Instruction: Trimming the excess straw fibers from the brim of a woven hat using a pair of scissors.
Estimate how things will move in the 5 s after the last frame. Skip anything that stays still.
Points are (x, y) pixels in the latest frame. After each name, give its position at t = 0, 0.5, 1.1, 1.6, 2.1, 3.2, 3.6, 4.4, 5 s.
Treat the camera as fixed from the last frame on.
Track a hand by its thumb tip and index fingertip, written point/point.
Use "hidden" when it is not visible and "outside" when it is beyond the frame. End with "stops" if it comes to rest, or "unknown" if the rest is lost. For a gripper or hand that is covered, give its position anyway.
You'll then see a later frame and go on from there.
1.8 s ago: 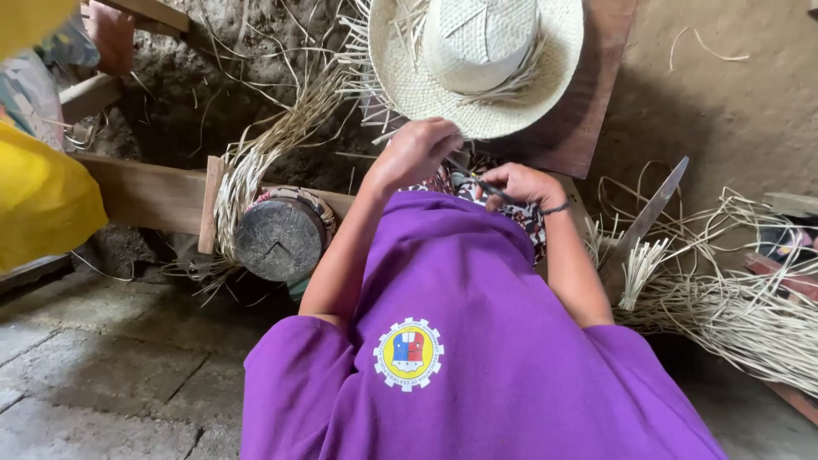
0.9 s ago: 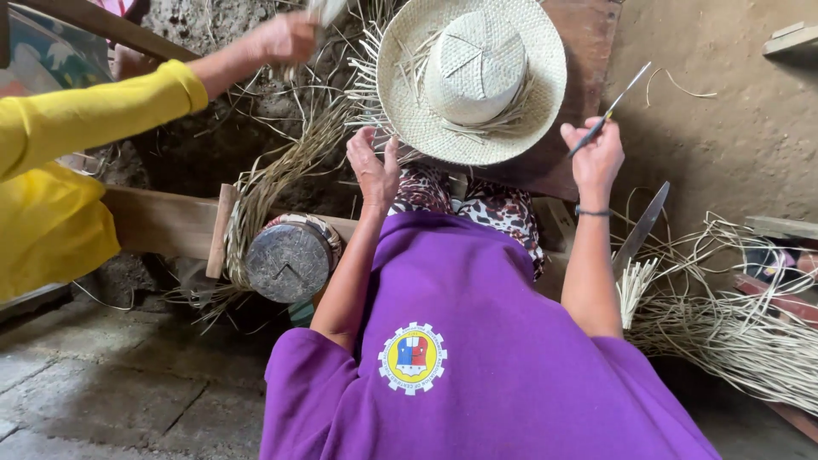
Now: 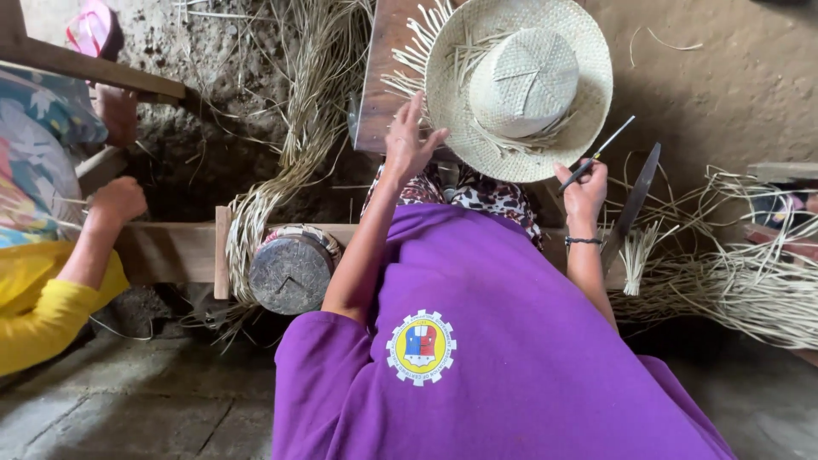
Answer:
black-handled scissors: (593, 158) (500, 199) (482, 193) (491, 183) (489, 179) (484, 167) (487, 175) stops
left hand: (445, 132)/(419, 90) (433, 153)/(434, 148) (448, 145)/(442, 145) (466, 126)/(462, 145) (463, 125)/(463, 142) (466, 135)/(465, 149) (464, 134)/(465, 147) (471, 144)/(468, 160) (470, 147)/(466, 164)
right hand: (557, 164)/(581, 162) (491, 229)/(496, 213) (473, 220)/(468, 198) (488, 220)/(470, 188) (493, 217)/(471, 187) (485, 205)/(473, 180) (493, 221)/(473, 195) (484, 202)/(468, 179) (492, 223)/(470, 196)

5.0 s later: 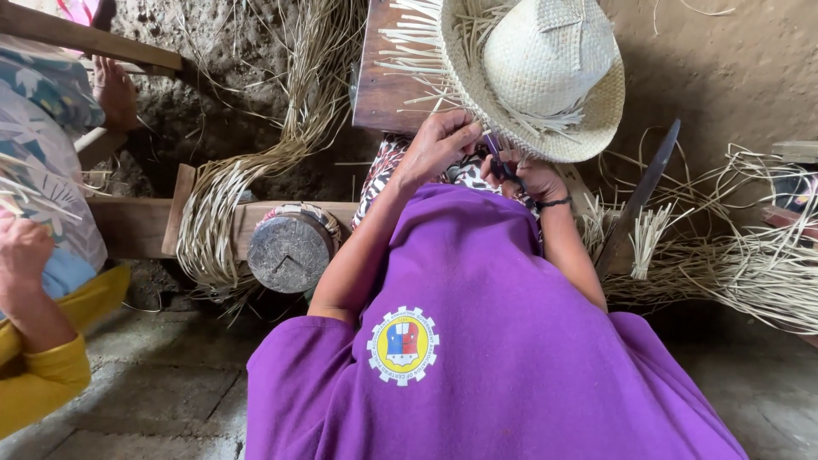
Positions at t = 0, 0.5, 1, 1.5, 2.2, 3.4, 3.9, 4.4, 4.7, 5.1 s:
black-handled scissors: (495, 155) (495, 152) (492, 155) (475, 155) (471, 162) (482, 158) (494, 154) (487, 140) stops
left hand: (478, 125)/(473, 144) (479, 127)/(473, 144) (479, 135)/(472, 153) (458, 134)/(455, 149) (409, 115)/(409, 123) (447, 110)/(446, 119) (462, 102)/(460, 121) (458, 111)/(455, 125) (458, 114)/(453, 127) (453, 117)/(450, 129)
right hand: (501, 206)/(478, 178) (492, 190)/(480, 169) (492, 198)/(475, 170) (473, 184)/(469, 165) (467, 187)/(460, 180) (481, 188)/(472, 168) (498, 186)/(476, 161) (489, 176)/(469, 150) (487, 175)/(474, 150) (485, 176)/(479, 154)

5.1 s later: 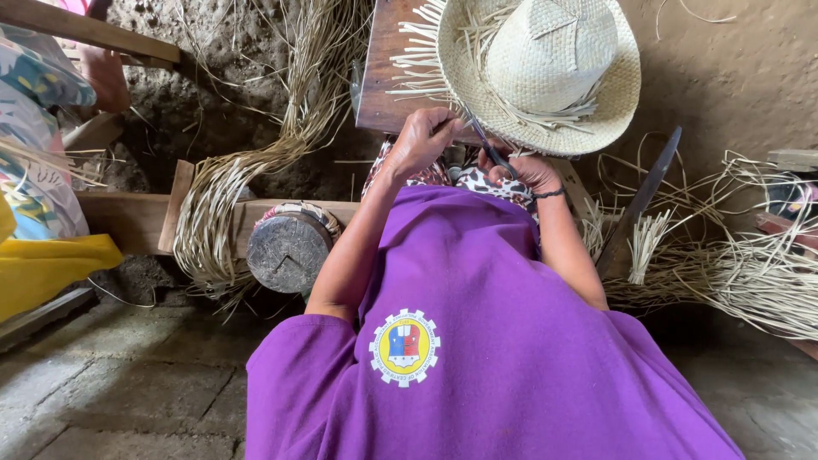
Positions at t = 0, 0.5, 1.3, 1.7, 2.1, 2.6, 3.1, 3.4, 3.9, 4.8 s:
black-handled scissors: (488, 146) (489, 154) (491, 153) (492, 154) (490, 150) (489, 146) (492, 158) (490, 156) (488, 155) (486, 164)
right hand: (488, 181)/(482, 159) (489, 191)/(483, 172) (493, 193)/(479, 169) (488, 196)/(477, 169) (485, 193)/(475, 165) (491, 184)/(478, 159) (494, 200)/(483, 178) (491, 193)/(474, 165) (499, 186)/(473, 165) (489, 200)/(474, 179)

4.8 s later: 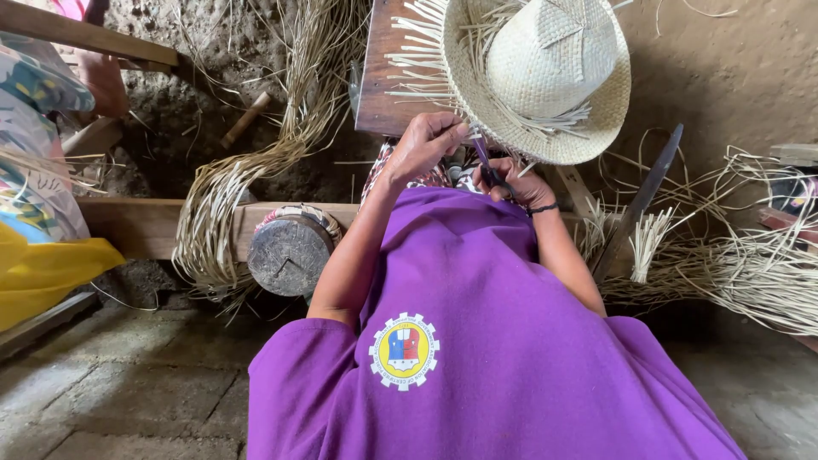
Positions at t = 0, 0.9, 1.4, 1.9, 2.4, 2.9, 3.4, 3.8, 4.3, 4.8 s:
woven straw hat: (539, 64) (532, 60) (528, 59) (532, 59) (526, 55) (533, 51) (538, 53) (537, 56) stops
black-handled scissors: (486, 164) (472, 166) (468, 165) (464, 176) (492, 157) (480, 167) (485, 154) (482, 144) (481, 162) (480, 152)
left hand: (463, 126)/(456, 146) (446, 123)/(441, 132) (426, 72)/(428, 92) (407, 104)/(424, 76) (432, 132)/(429, 126) (448, 111)/(446, 133) (459, 111)/(458, 130) (455, 118)/(451, 136) (454, 117)/(447, 136) (455, 123)/(445, 140)
right hand: (490, 200)/(474, 179) (464, 196)/(463, 182) (465, 189)/(460, 181) (467, 206)/(457, 195) (475, 186)/(478, 155) (474, 199)/(470, 175) (486, 193)/(469, 162) (474, 178)/(468, 154) (482, 199)/(471, 176) (477, 189)/(466, 162)

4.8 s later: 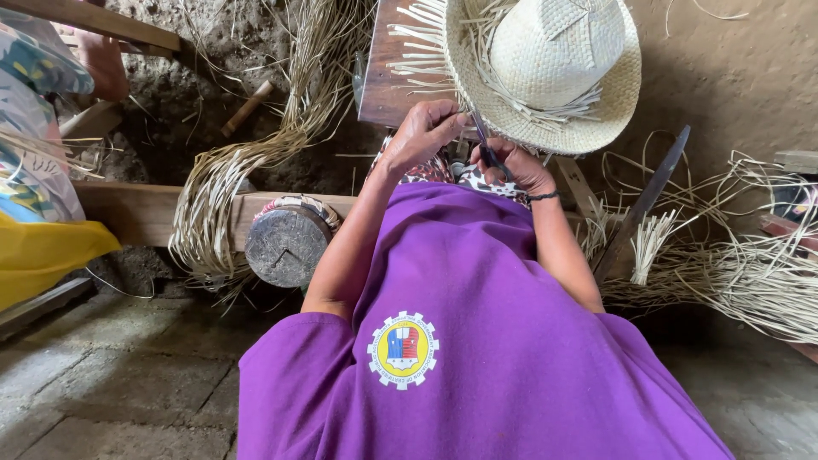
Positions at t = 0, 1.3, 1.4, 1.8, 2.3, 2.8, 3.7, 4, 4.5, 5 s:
woven straw hat: (546, 56) (546, 58) (547, 60) (548, 64) (547, 66) (543, 68) (546, 73) (545, 73) (540, 75) (540, 78)
black-handled scissors: (486, 148) (486, 161) (486, 161) (484, 152) (483, 153) (483, 159) (481, 158) (480, 156) (481, 173) (476, 164)
left hand: (463, 116)/(452, 134) (463, 116)/(450, 138) (465, 118)/(450, 139) (467, 123)/(450, 144) (467, 127)/(453, 148) (461, 129)/(445, 149) (465, 138)/(448, 157) (460, 135)/(442, 154) (455, 131)/(441, 153) (454, 144)/(440, 162)
right hand: (481, 185)/(471, 157) (485, 201)/(477, 174) (483, 199)/(474, 172) (480, 192)/(472, 165) (478, 194)/(472, 168) (480, 201)/(473, 174) (478, 194)/(468, 172) (475, 195)/(468, 172) (477, 209)/(470, 188) (468, 199)/(462, 174)

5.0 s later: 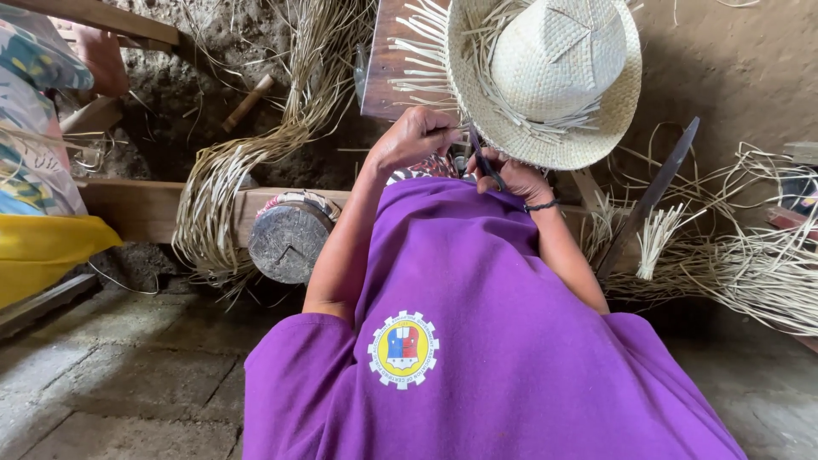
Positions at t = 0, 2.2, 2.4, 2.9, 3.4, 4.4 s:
woven straw hat: (546, 68) (510, 55) (493, 35) (487, 47) stops
black-handled scissors: (479, 157) (479, 174) (480, 159) (515, 175) (485, 175) (473, 167)
left hand: (457, 136)/(443, 155) (397, 26)/(406, 25) (383, 45)/(394, 58) (371, 81)/(364, 95) (375, 95)/(386, 101) (380, 98)/(385, 81)
right hand: (472, 193)/(465, 167) (460, 189)/(480, 148) (473, 194)/(489, 168) (506, 209)/(505, 185) (476, 205)/(480, 185) (463, 197)/(468, 183)

